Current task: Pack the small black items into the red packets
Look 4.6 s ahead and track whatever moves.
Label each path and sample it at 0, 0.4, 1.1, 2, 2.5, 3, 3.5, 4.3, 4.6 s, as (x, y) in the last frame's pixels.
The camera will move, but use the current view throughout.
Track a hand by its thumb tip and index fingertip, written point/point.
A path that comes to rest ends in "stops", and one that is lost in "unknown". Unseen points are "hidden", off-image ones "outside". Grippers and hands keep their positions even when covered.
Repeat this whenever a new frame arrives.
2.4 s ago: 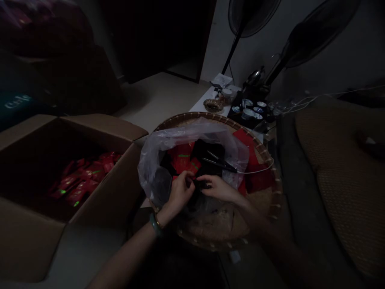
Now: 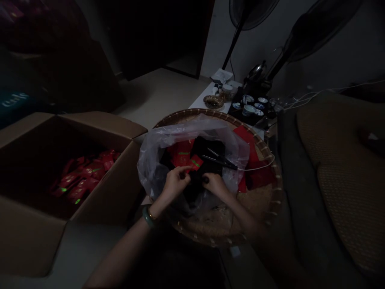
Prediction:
red foil packet: (187, 172) (189, 173) (194, 176) (193, 186) (195, 188) (193, 186) (191, 185) (193, 187) (192, 188)
handful of small black dried pieces: (205, 180) (220, 175) (202, 174) hidden hidden hidden hidden hidden hidden
left hand: (187, 176)/(192, 169) (191, 177)/(196, 169) (196, 176)/(200, 168) (200, 191)/(201, 184) (190, 192)/(202, 180) (196, 191)/(199, 175) (199, 191)/(199, 173) (198, 196)/(198, 189) (195, 192)/(200, 184)
right hand: (204, 183)/(202, 179) (210, 176)/(209, 172) (200, 182)/(196, 181) (201, 191)/(197, 190) (206, 192)/(204, 190) (205, 186)/(204, 187) (208, 189)/(204, 181) (199, 187)/(200, 188) (203, 191)/(200, 193)

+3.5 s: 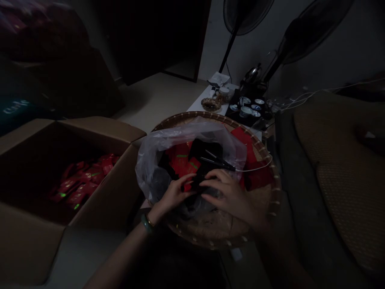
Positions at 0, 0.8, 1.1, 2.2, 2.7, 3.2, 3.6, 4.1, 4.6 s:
red foil packet: (189, 187) (191, 189) (189, 190) (191, 191) (196, 192) (194, 193) (194, 194) (194, 190) (190, 185)
left hand: (196, 193)/(196, 175) (196, 198)/(196, 191) (193, 194)/(198, 186) (199, 198)/(199, 187) (200, 199)/(201, 192) (201, 198)/(199, 188) (201, 205)/(199, 195) (198, 203)/(196, 195) (191, 189)/(192, 188)
right hand: (205, 191)/(201, 182) (197, 189)/(197, 190) (200, 193)/(197, 195) (210, 183)/(207, 183) (201, 196)/(199, 188) (198, 178)/(200, 178) (193, 178)/(198, 177) (198, 175)/(202, 177) (204, 181)/(195, 180)

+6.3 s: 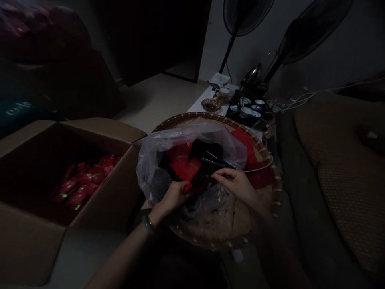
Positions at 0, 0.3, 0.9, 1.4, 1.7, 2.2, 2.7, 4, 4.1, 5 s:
red foil packet: (188, 188) (189, 188) (190, 189) (191, 189) (191, 191) (192, 190) (196, 192) (200, 173) (205, 175) (207, 180)
right hand: (215, 175)/(213, 177) (209, 182)/(207, 182) (217, 179)/(214, 172) (205, 186)/(200, 186) (198, 195)/(197, 194) (199, 192)/(198, 192) (202, 186)/(201, 183) (217, 166)/(214, 154) (215, 170)/(211, 158) (210, 170)/(208, 163)

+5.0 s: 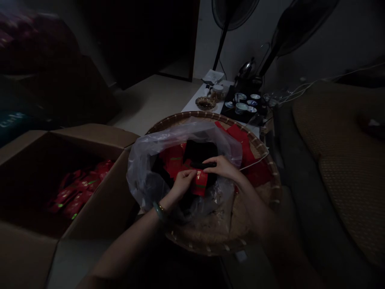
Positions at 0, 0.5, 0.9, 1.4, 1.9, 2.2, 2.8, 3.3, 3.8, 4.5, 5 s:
red foil packet: (200, 182) (199, 179) (198, 179) (192, 176) (191, 186) (193, 184) hidden hidden hidden hidden hidden
red foil packet: hidden hidden hidden hidden hidden hidden (182, 176) (182, 175) (187, 171) (184, 177) (188, 185)
left hand: (198, 171)/(200, 177) (196, 170)/(196, 178) (195, 170)/(195, 178) (190, 170)/(191, 176) (188, 174)/(189, 174) (192, 181)/(195, 181) (159, 168)/(157, 162) (168, 175)/(168, 168) (187, 180)/(186, 174) (183, 188)/(183, 172) (187, 195)/(186, 177)
right hand: (204, 171)/(201, 164) (208, 170)/(205, 161) (206, 170)/(203, 162) (208, 162)/(209, 152) (192, 175)/(192, 175) (194, 177)/(194, 177) (181, 187)/(184, 176) (185, 181)/(186, 180) (190, 182)/(188, 183) (188, 182)/(182, 176) (183, 184)/(175, 182)

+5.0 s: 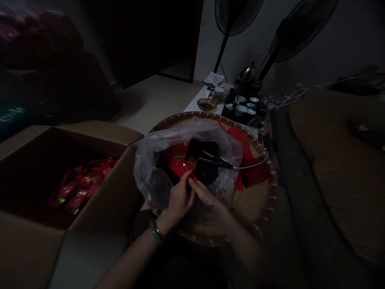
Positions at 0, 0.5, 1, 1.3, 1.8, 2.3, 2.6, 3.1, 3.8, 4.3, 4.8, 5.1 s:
red foil packet: (192, 180) (193, 183) (184, 178) (183, 181) (177, 199) (176, 189) (179, 185) (184, 180) (184, 176) stops
handful of small black dried pieces: hidden hidden hidden (194, 181) (202, 176) (204, 172) (205, 172) (198, 172) (197, 177) (193, 177) stops
left hand: (192, 189)/(191, 172) (189, 186)/(196, 174) (188, 182)/(186, 168) (188, 183)/(188, 173) (179, 182)/(177, 184) (187, 181)/(185, 180) (188, 180)/(187, 182) (189, 181)/(193, 179) (186, 181)/(188, 171) (184, 181)/(185, 167) stops
right hand: (189, 178)/(180, 177) (193, 177)/(185, 182) (200, 188)/(193, 172) (197, 188)/(190, 178) (201, 181)/(197, 176) (206, 177)/(204, 169) (211, 172)/(204, 167) (201, 178)/(197, 169) (196, 182)/(190, 176) (194, 182)/(188, 174) (194, 182)/(183, 175) (191, 180)/(183, 176)

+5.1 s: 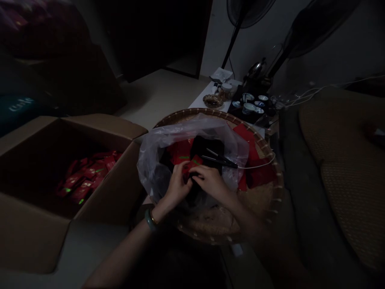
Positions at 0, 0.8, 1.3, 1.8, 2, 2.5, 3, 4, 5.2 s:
red foil packet: (188, 171) (187, 170) (189, 171) (190, 172) (190, 172) (190, 172) (194, 181) (193, 175) (193, 173)
left hand: (189, 179)/(190, 163) (186, 181)/(188, 159) (187, 182)/(190, 159) (190, 182)/(192, 160) (190, 182)/(192, 160) (190, 186)/(192, 154) (195, 181)/(196, 178) (182, 185)/(193, 168) (185, 185)/(191, 166)
right hand: (195, 177)/(188, 173) (205, 172)/(205, 169) (200, 174)/(198, 171) (195, 179)/(189, 177) (195, 178)/(190, 178) (196, 187)/(191, 167) (200, 173)/(199, 174) (205, 182)/(200, 179) (198, 185)/(194, 181)

